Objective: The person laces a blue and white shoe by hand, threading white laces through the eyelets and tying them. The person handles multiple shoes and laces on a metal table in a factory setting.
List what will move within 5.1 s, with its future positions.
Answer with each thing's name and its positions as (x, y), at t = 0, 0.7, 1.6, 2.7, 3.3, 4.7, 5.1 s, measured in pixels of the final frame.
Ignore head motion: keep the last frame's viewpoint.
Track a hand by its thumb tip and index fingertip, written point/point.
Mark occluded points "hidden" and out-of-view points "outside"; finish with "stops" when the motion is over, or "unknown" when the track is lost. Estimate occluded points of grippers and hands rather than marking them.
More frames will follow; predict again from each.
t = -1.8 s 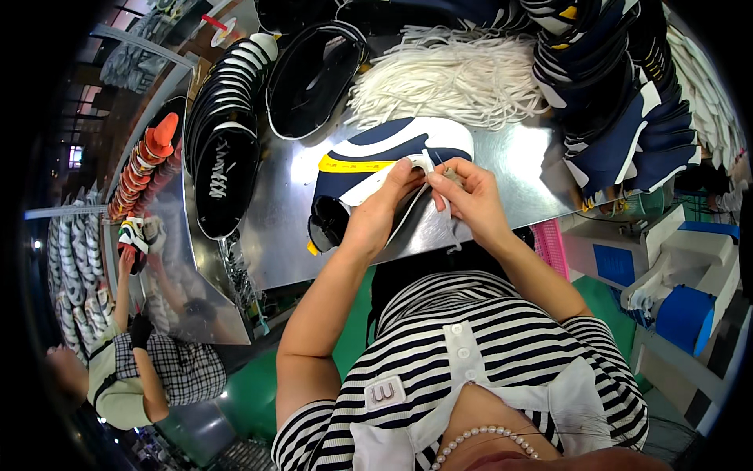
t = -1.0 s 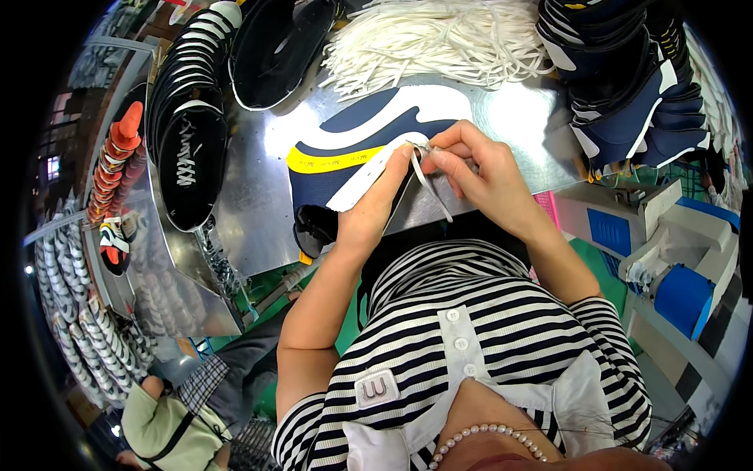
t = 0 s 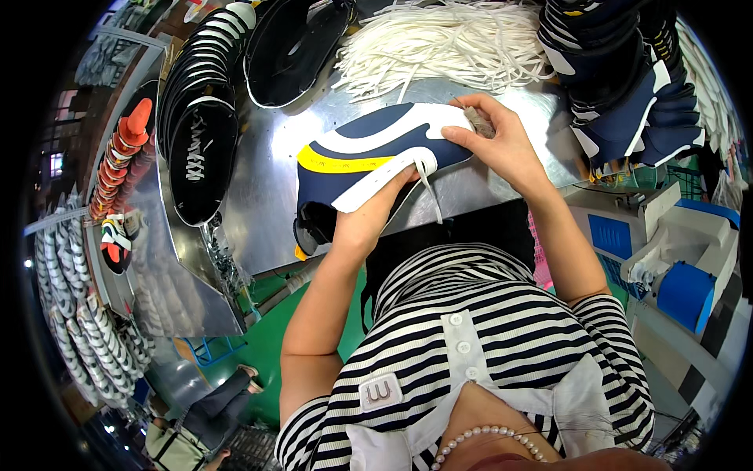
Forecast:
navy and white shoe upper with yellow stripe: (379, 157) (373, 132) (389, 151) (392, 148) (406, 141) (383, 152) (397, 152)
white shoelace: (428, 188) (433, 180) (440, 159) (426, 165) (458, 194) (418, 189) (431, 188)
lacing awl with wrapped handle: (476, 119) (449, 151) (439, 122) (433, 168) hidden (468, 125) hidden
left hand: (406, 167)/(407, 157) (396, 169)/(389, 158) (409, 163)/(399, 157) (422, 174)/(418, 158) (419, 192)/(421, 177) (378, 161)/(376, 160) (406, 152)/(404, 147)
right hand: (446, 133)/(459, 109) (425, 151)/(434, 149) (415, 131)/(414, 121) (442, 172)/(444, 163) (487, 120)/(485, 109) (440, 145)/(447, 119) (461, 119)/(458, 102)

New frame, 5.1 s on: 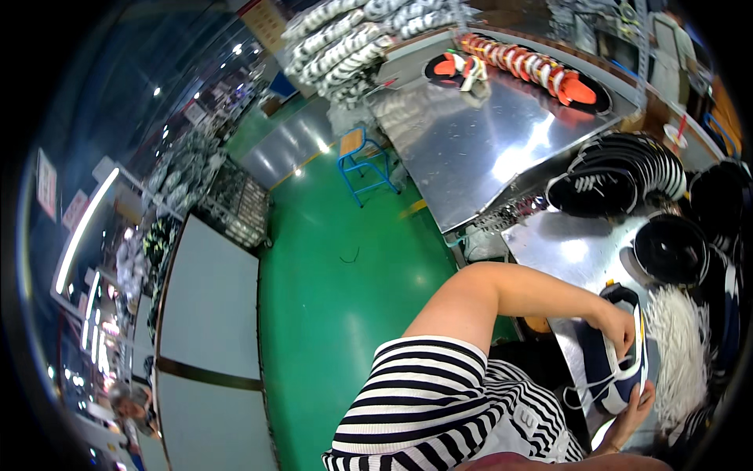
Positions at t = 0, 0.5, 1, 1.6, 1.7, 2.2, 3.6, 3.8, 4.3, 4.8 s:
navy and white shoe upper with yellow stripe: (614, 351) (624, 355) (629, 357) (636, 355) (636, 354) (640, 363) (635, 375) (635, 376) (646, 367) (643, 365)
white shoelace: (594, 384) (609, 387) (603, 388) (602, 384) (602, 382) (607, 387) (603, 390) (621, 355) (638, 379) (630, 367)
left hand: (619, 359)/(621, 356) (625, 363)/(625, 359) (621, 364)/(621, 360) (614, 355)/(610, 352) (615, 354)/(611, 353) (622, 361)/(620, 361) (618, 361)/(616, 358) (626, 308)/(628, 306) (636, 344)/(638, 342) (631, 347)/(630, 344)
right hand: (639, 389)/(647, 382) (652, 392)/(657, 387) (639, 394)/(647, 387) (635, 389)/(648, 386) (636, 388)/(648, 385) (641, 392)/(646, 387) (637, 398)/(644, 390) (638, 400)/(645, 392) (644, 402)/(653, 403) (647, 377)/(642, 382)

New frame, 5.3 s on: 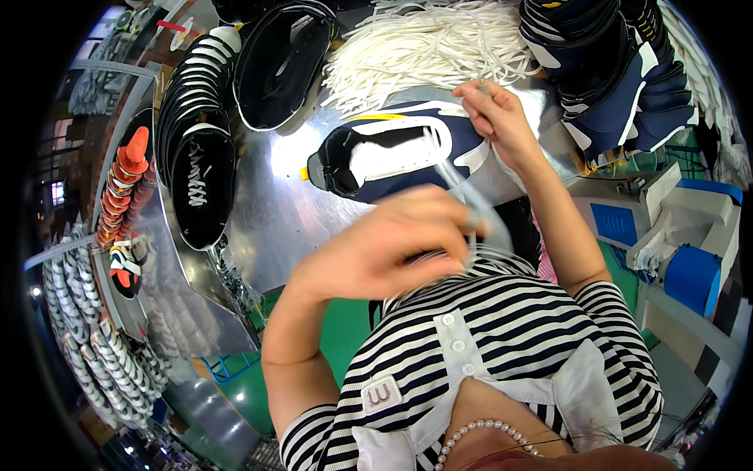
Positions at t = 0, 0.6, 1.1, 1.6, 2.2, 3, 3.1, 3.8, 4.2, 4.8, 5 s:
navy and white shoe upper with yellow stripe: (400, 150) (400, 150) (399, 161) (402, 166) (393, 170) (393, 179) (393, 179) (397, 172) (400, 173) (402, 178) (409, 178)
white shoelace: (453, 183) (458, 158) (443, 170) (452, 174) (436, 168) (427, 174) (427, 173) (437, 170) (432, 170) (438, 164) (429, 180)
lacing awl with wrapped handle: (484, 89) (456, 123) (438, 147) (437, 145) (418, 122) (413, 120) (414, 119) (418, 115) (420, 113) (423, 113) (451, 120)
left hand: (430, 225)/(428, 224) (395, 165)/(383, 158) (408, 150)/(407, 155) (414, 162)/(413, 170) (403, 162)/(397, 148) (398, 157)/(390, 155) (399, 157)/(390, 155) (372, 211)/(367, 197) (409, 174)/(401, 181) (322, 228)/(313, 220) (416, 182)/(408, 179)
right hand: (463, 93)/(454, 97) (431, 133)/(427, 124) (422, 157)/(429, 134) (436, 152)/(439, 150) (419, 128)/(416, 118) (409, 127)/(414, 117) (410, 128)/(416, 119) (422, 119)/(423, 104) (417, 122)/(419, 109) (417, 121)/(422, 110) (430, 130)/(431, 115)

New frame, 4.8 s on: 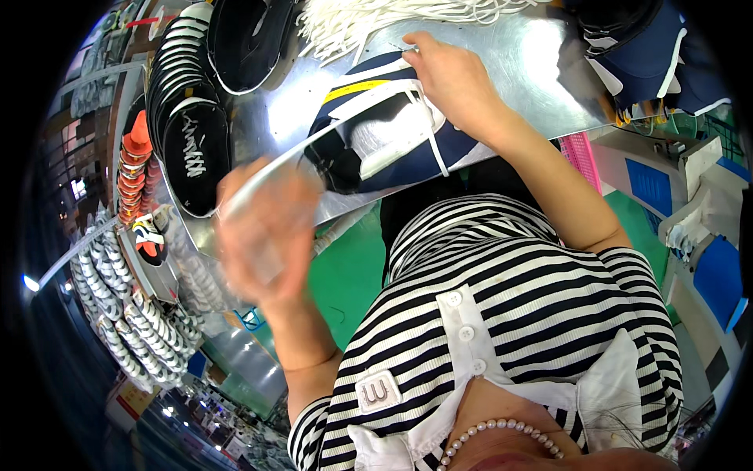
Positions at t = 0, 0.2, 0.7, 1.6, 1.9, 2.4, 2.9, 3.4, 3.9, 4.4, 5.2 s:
navy and white shoe upper with yellow stripe: (391, 122) (390, 124) (390, 124) (387, 118) (378, 127) (381, 133) (391, 139) (375, 153) (374, 150) (378, 134) (393, 119)
white shoelace: (347, 120) (400, 128) (395, 115) (411, 112) (401, 119) (410, 142) (404, 126) (409, 153) (406, 158) (404, 129) (427, 138)
lacing awl with wrapped handle: (411, 48) (438, 53) (431, 107) (420, 135) (411, 139) (465, 121) outside (401, 106) (405, 131) (452, 102) (460, 194)
left hand: (260, 204)/(251, 197) (394, 129)/(387, 125) (383, 137)/(364, 120) (412, 145)/(400, 132) (409, 158)/(400, 143) (412, 173)/(398, 169) (412, 185)/(392, 166) (376, 141)/(350, 126) (379, 146)/(350, 128) (357, 128)/(333, 111) (405, 139)/(396, 124)
right hand: (404, 57)/(411, 44) (410, 66)/(415, 49) (402, 124)/(407, 120) (426, 138)/(437, 141) (417, 135)/(429, 135) (437, 143)/(432, 122) (390, 76)/(379, 63) (385, 119)/(385, 108) (402, 136)/(404, 119) (436, 108)/(438, 93) (448, 203)/(450, 201)

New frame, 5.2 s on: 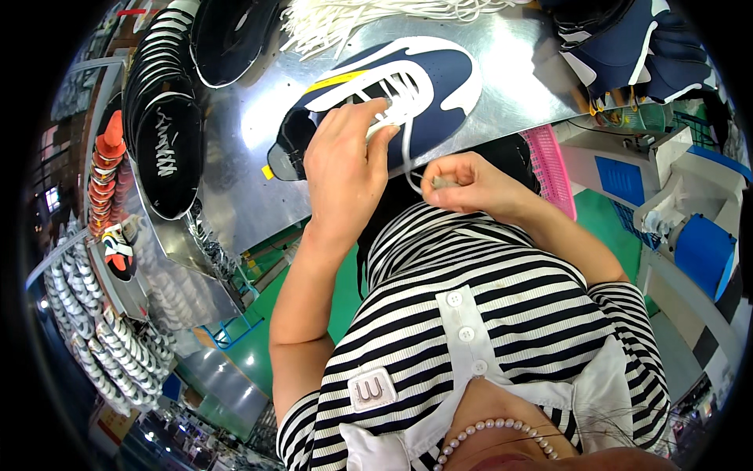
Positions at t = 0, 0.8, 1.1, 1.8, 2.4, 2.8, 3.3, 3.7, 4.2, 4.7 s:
navy and white shoe upper with yellow stripe: (376, 106) (359, 96) (354, 95) (360, 97) (368, 101) (355, 115) (362, 117) (368, 108) (361, 117) (354, 119)
white shoelace: (407, 130) (391, 83) (378, 93) (392, 92) (392, 92) (378, 99) (383, 139) (392, 110) (385, 106) (388, 113)
lacing awl with wrapped handle: (442, 183) (434, 78) (410, 80) (418, 114) (420, 121) hidden hidden hidden (397, 65) (388, 65)
left hand: (388, 126)/(380, 111) (373, 112)/(370, 102) (389, 112)/(370, 104) (395, 118)/(373, 113) (399, 127)/(375, 119) (395, 138)/(384, 130) (375, 142)/(376, 136) (384, 146)/(381, 136) (358, 104)/(329, 85) (371, 97)/(339, 84)
right hand: (431, 192)/(432, 191) (402, 96)/(400, 83) (382, 89)/(385, 78) (421, 115)/(429, 115) (424, 122)/(432, 123) (396, 112)/(409, 107) (407, 120)/(400, 110) outside (374, 82)/(375, 78) (371, 82)/(374, 77)

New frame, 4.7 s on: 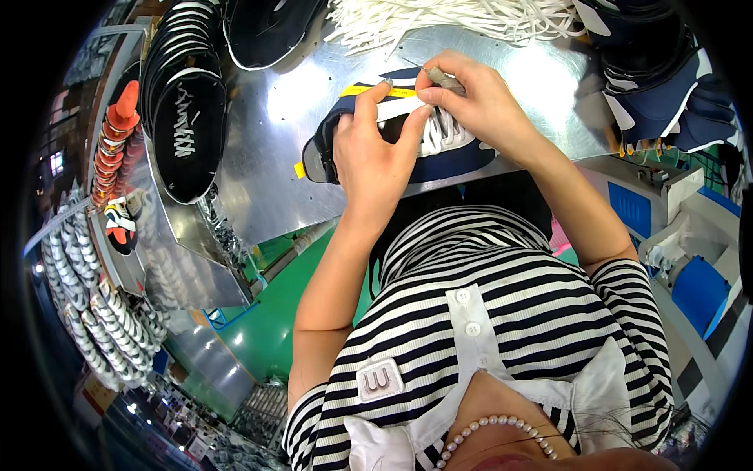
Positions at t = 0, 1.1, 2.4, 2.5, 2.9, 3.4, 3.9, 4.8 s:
navy and white shoe upper with yellow stripe: (402, 130) (403, 129) (405, 121) (410, 122) (411, 121) (394, 116) (398, 111) (422, 151)
white shoelace: (438, 130) (429, 127) (429, 127) (433, 120) (420, 145) (414, 104) (425, 101) (425, 101)
lacing awl with wrapped handle: (442, 79) (475, 82) (494, 146) (464, 147) (457, 189) (447, 121) (438, 142) (484, 80)
left hand: (423, 110)/(389, 90) (398, 121)/(368, 92) (405, 159)/(381, 122) (408, 163)/(397, 137) (398, 142)/(389, 114) (415, 144)/(399, 130) (417, 144)/(406, 129) (377, 218)/(347, 205)
right hand: (424, 95)/(426, 88) (459, 90)/(455, 73) (458, 152)/(457, 147) (437, 154)/(440, 150) (424, 207)/(428, 204) (414, 125)/(416, 119) (439, 147)/(450, 147) (463, 85)/(466, 69)

